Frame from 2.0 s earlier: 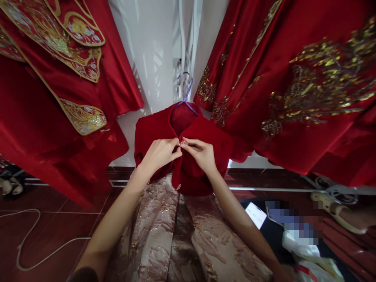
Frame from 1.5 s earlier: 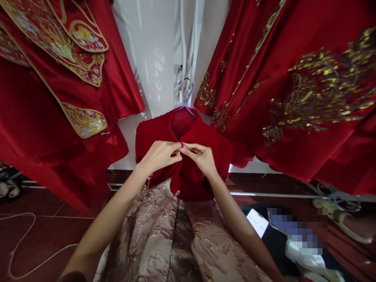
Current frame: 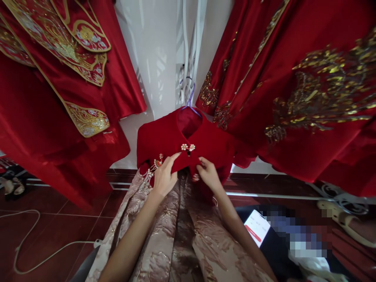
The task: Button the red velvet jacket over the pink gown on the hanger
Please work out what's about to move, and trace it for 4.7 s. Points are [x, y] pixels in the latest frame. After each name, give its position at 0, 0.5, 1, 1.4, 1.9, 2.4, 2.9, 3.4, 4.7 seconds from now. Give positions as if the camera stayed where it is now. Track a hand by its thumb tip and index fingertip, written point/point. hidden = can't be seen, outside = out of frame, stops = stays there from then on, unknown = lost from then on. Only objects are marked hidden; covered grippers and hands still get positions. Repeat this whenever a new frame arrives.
left hand: [174, 169]/[180, 152] [187, 169]/[189, 168] [176, 168]/[178, 167] [165, 160]/[161, 158] [166, 159]/[163, 154] [166, 158]/[164, 153] [164, 157]/[165, 154] [164, 155]/[166, 153] [162, 177]/[165, 173]
right hand: [197, 166]/[194, 160] [195, 181]/[194, 159] [180, 172]/[179, 160] [183, 168]/[182, 163] [169, 157]/[167, 153] [169, 156]/[168, 152] [170, 155]/[168, 151] [171, 156]/[172, 152] [181, 175]/[186, 175]

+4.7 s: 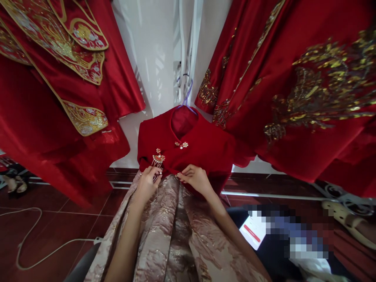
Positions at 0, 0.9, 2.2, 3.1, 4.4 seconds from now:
left hand: [159, 176]/[162, 172] [154, 175]/[154, 169] [162, 177]/[161, 174] [163, 177]/[160, 176] [159, 155]/[161, 155]
right hand: [178, 175]/[183, 174] [180, 167]/[181, 166] [164, 174]/[163, 172] [173, 179]/[175, 171] [183, 181]/[182, 176]

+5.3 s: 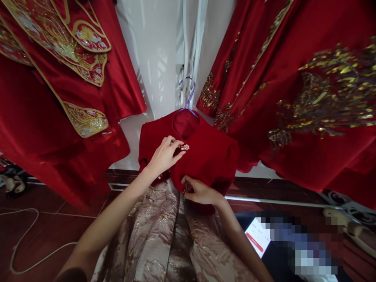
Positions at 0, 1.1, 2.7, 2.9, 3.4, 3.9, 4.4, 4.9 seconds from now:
red velvet jacket: [188, 159] [187, 160] hidden [140, 179] [140, 166] stops
pink brocade gown: [176, 232] [176, 232] [172, 219] stops
purple wire hanger: [187, 108] [187, 108] [188, 118] [189, 117] [189, 117] [189, 117] [189, 117] [183, 118]
right hand: [186, 196]/[184, 188] [185, 170]/[188, 174] [227, 145]/[228, 145] [233, 139]/[229, 139] [233, 137]/[228, 137] [239, 155]/[237, 152] [241, 156]/[237, 155] [242, 152]/[239, 150]

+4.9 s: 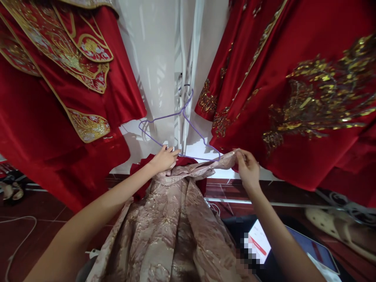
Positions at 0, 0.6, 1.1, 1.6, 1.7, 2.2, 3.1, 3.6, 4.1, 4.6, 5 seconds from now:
left hand: [177, 160]/[174, 160] [187, 164]/[183, 165] [195, 166]/[192, 167] [196, 167]/[193, 168] [196, 167]/[193, 168] [196, 168]/[194, 168] [155, 140]/[158, 143] [137, 144]/[139, 146] [135, 139]/[136, 141] [149, 120]/[152, 123] [144, 133]/[145, 134]
right hand: [239, 154]/[236, 151] [221, 135]/[218, 133] [214, 135]/[211, 133] [213, 133]/[211, 134] [213, 133]/[211, 134] [212, 134]/[210, 135] [215, 133]/[221, 140] stops

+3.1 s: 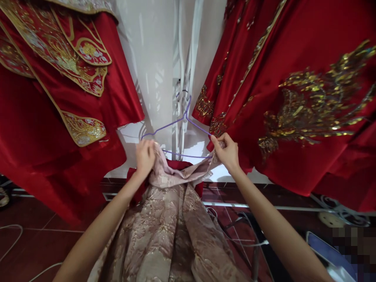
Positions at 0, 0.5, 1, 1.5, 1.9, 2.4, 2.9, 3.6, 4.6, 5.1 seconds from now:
red velvet jacket: [139, 188] [139, 188] [139, 188] [139, 188] [139, 188] [139, 188] [145, 178] [164, 148] [160, 159] [153, 162]
pink brocade gown: [174, 224] [172, 230] [172, 231] [171, 229] [171, 232] [173, 231] [170, 227] [173, 227] [174, 244] [174, 256]
purple wire hanger: [184, 127] [185, 128] [185, 126] [185, 127] [185, 127] [186, 126] [185, 127] [186, 124] [185, 120] [185, 117]
left hand: [153, 145]/[156, 147] [134, 148]/[136, 151] [132, 143]/[134, 145] [147, 124]/[150, 128] [142, 137]/[143, 138] [147, 138]/[147, 138] unknown

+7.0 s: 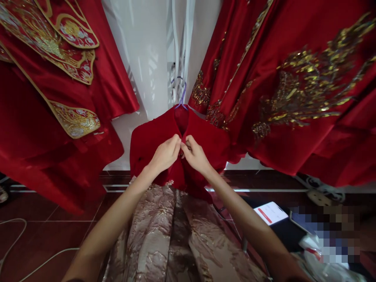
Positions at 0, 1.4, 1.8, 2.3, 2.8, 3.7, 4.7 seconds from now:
left hand: [180, 143]/[179, 148] [176, 155]/[176, 152] [178, 153]/[177, 153] [177, 157]/[179, 155] [177, 154]/[181, 153] [157, 171]/[160, 161] [158, 167]/[157, 159]
right hand: [184, 144]/[187, 147] [183, 151]/[180, 146] [183, 151]/[181, 143] [182, 155]/[181, 145] [182, 154]/[179, 143] [205, 170]/[206, 161] [162, 164]/[165, 157]

